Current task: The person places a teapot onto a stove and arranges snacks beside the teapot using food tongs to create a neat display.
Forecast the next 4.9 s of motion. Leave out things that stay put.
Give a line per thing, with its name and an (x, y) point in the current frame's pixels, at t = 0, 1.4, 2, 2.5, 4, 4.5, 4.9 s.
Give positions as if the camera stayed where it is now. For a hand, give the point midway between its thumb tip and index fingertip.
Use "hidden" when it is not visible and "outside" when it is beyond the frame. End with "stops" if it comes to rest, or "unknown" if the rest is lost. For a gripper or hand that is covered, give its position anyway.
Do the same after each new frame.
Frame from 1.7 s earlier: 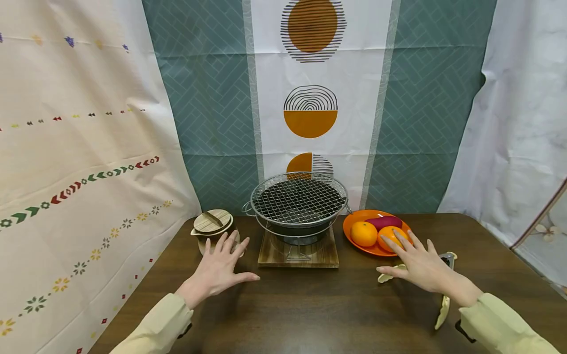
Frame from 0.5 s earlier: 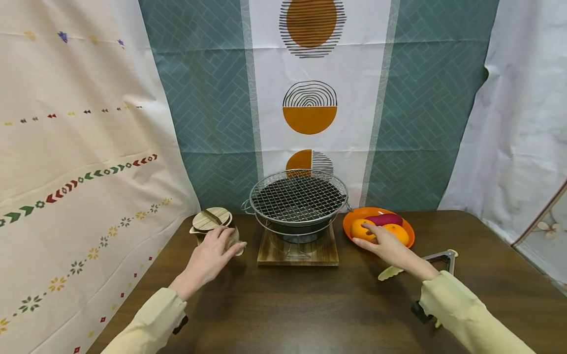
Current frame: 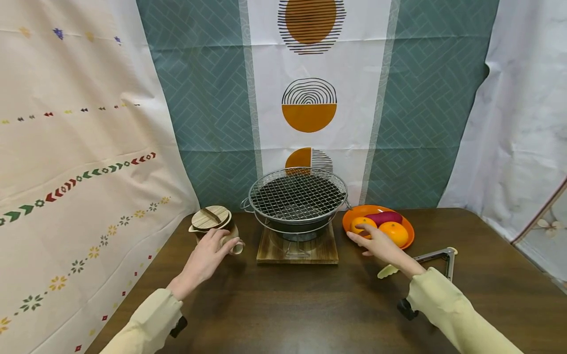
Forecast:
left hand: (230, 236) (222, 242) (220, 250) (225, 249) (227, 242) stops
right hand: (350, 230) (335, 241) (331, 243) (330, 248) stops

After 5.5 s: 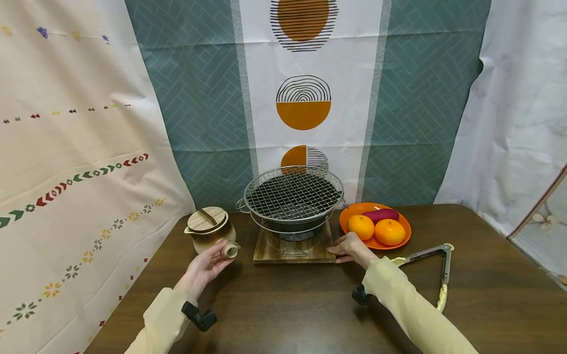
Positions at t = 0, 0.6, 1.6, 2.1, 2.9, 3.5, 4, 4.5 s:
ceramic teapot with wooden lid: (210, 231) (209, 231) (203, 216) (200, 205) (206, 192) (211, 187) (217, 177) (221, 172)
left hand: (222, 244) (218, 246) (208, 232) (204, 221) (206, 208) (212, 201) (218, 190) (221, 184)

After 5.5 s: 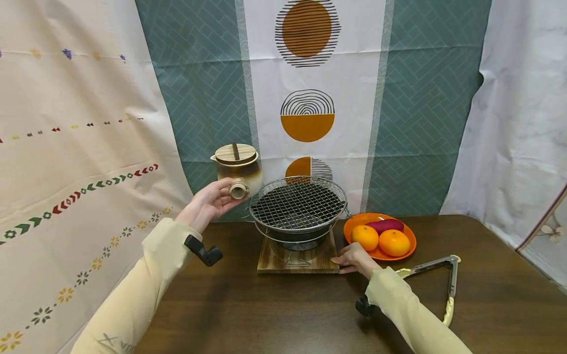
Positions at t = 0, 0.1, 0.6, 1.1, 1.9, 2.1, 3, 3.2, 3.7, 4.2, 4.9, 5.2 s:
ceramic teapot with wooden lid: (237, 171) (241, 172) (254, 172) (266, 171) (277, 176) stops
left hand: (236, 183) (239, 182) (250, 182) (262, 181) (269, 185) (270, 186) (269, 189) (269, 188) (269, 187) (269, 186) (261, 189) (257, 190)

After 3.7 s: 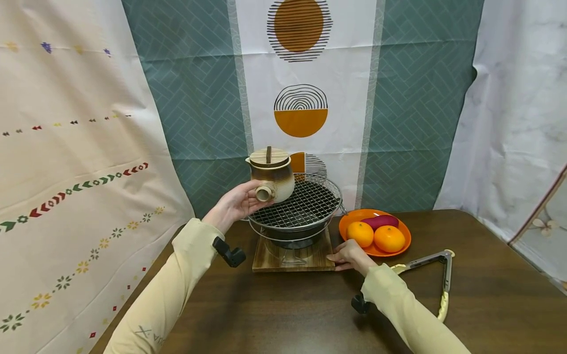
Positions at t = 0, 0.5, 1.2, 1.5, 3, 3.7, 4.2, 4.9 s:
left hand: (263, 184) (263, 184) (255, 186) (251, 188) (233, 201) (227, 213) (228, 222) (234, 238)
right hand: (328, 256) (328, 256) (328, 255) (327, 255) (331, 251) (337, 243) (345, 243) (370, 241)

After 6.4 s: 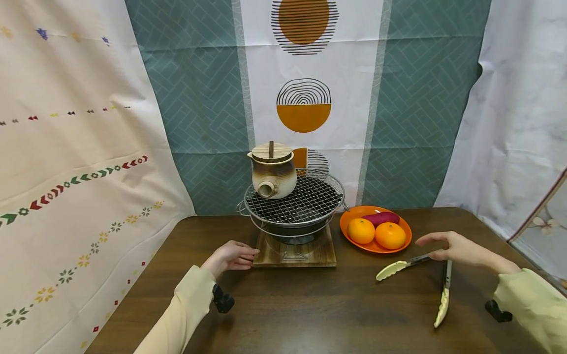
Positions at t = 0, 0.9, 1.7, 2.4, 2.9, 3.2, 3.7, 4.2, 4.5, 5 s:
metal tongs with cream tips: (423, 258) (424, 257) (423, 259) (421, 258) (418, 256) (418, 242) (420, 225) (425, 218) (430, 219) (440, 221)
right hand: (422, 250) (438, 268) (432, 275) (432, 275) (427, 272) (422, 259) (421, 245) (422, 235) (427, 236) (434, 238)

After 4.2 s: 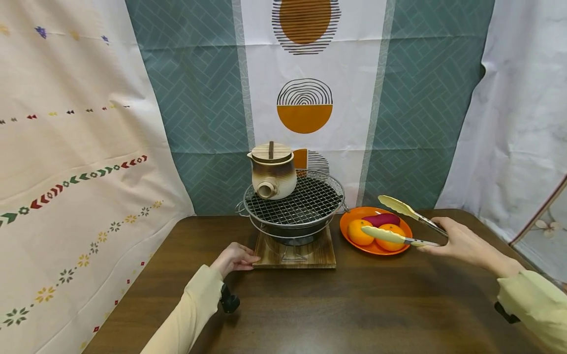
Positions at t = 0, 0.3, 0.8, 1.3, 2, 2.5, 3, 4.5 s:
metal tongs with cream tips: (426, 221) (432, 222) (441, 223) (444, 230) (442, 234) (440, 239) (439, 240) (437, 245)
right hand: (423, 238) (428, 238) (435, 240) (439, 247) (438, 248) (439, 257) stops

